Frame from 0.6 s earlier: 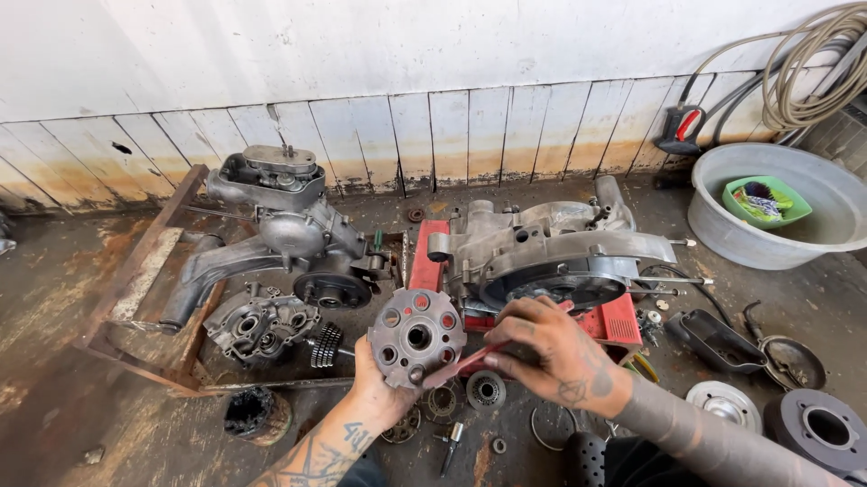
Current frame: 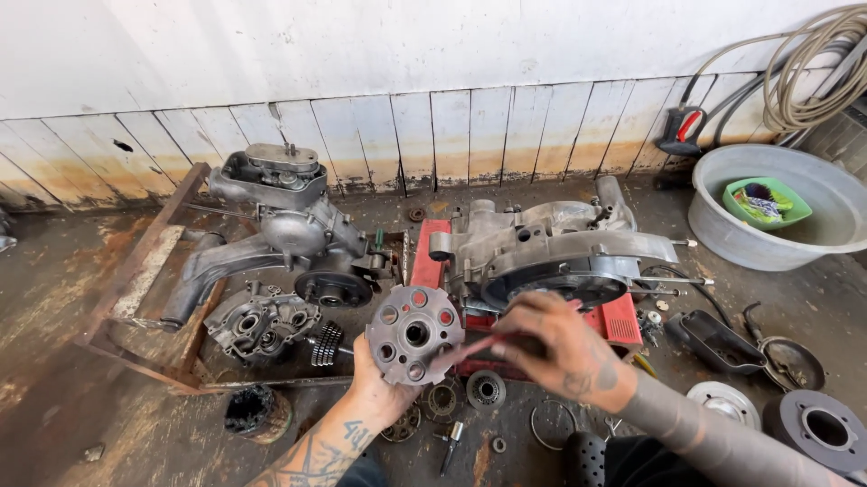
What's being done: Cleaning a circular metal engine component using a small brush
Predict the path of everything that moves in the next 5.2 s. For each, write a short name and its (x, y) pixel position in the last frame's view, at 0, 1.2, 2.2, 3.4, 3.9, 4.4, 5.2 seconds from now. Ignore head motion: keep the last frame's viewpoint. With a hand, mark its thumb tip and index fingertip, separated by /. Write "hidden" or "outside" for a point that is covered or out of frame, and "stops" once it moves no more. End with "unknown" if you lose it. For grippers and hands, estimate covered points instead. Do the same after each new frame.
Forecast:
round metal clutch plate with holes: (416, 335) (413, 331) (416, 331) (420, 338) (428, 346) (436, 349) (435, 343)
small red-handled brush: (480, 346) (498, 312) (492, 327) (495, 308) (483, 329) (486, 317) (459, 341)
left hand: (402, 318)/(428, 315) (395, 320)/(425, 312) (392, 319)/(425, 306) (391, 319)/(429, 302) (402, 323)/(438, 307) (412, 326)/(444, 313) (421, 325)/(452, 316)
right hand: (501, 342)/(501, 328) (506, 328)/(509, 316) (506, 331)/(506, 319) (508, 326)/(507, 314) (502, 335)/(503, 322) (501, 331)/(504, 318) (482, 349)/(482, 332)

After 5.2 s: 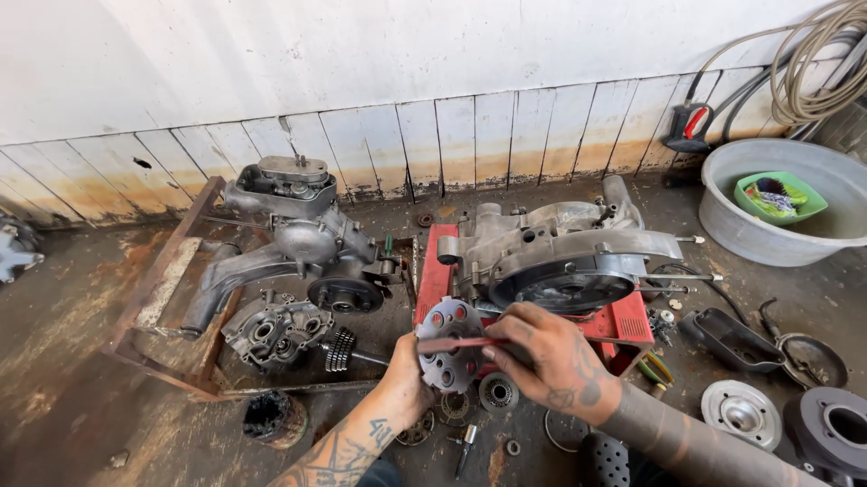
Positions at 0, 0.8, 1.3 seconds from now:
small red-handled brush: (473, 342) (492, 336) (478, 349)
right hand: (495, 349)/(495, 333) (507, 353)/(510, 344) (496, 361)/(500, 350)

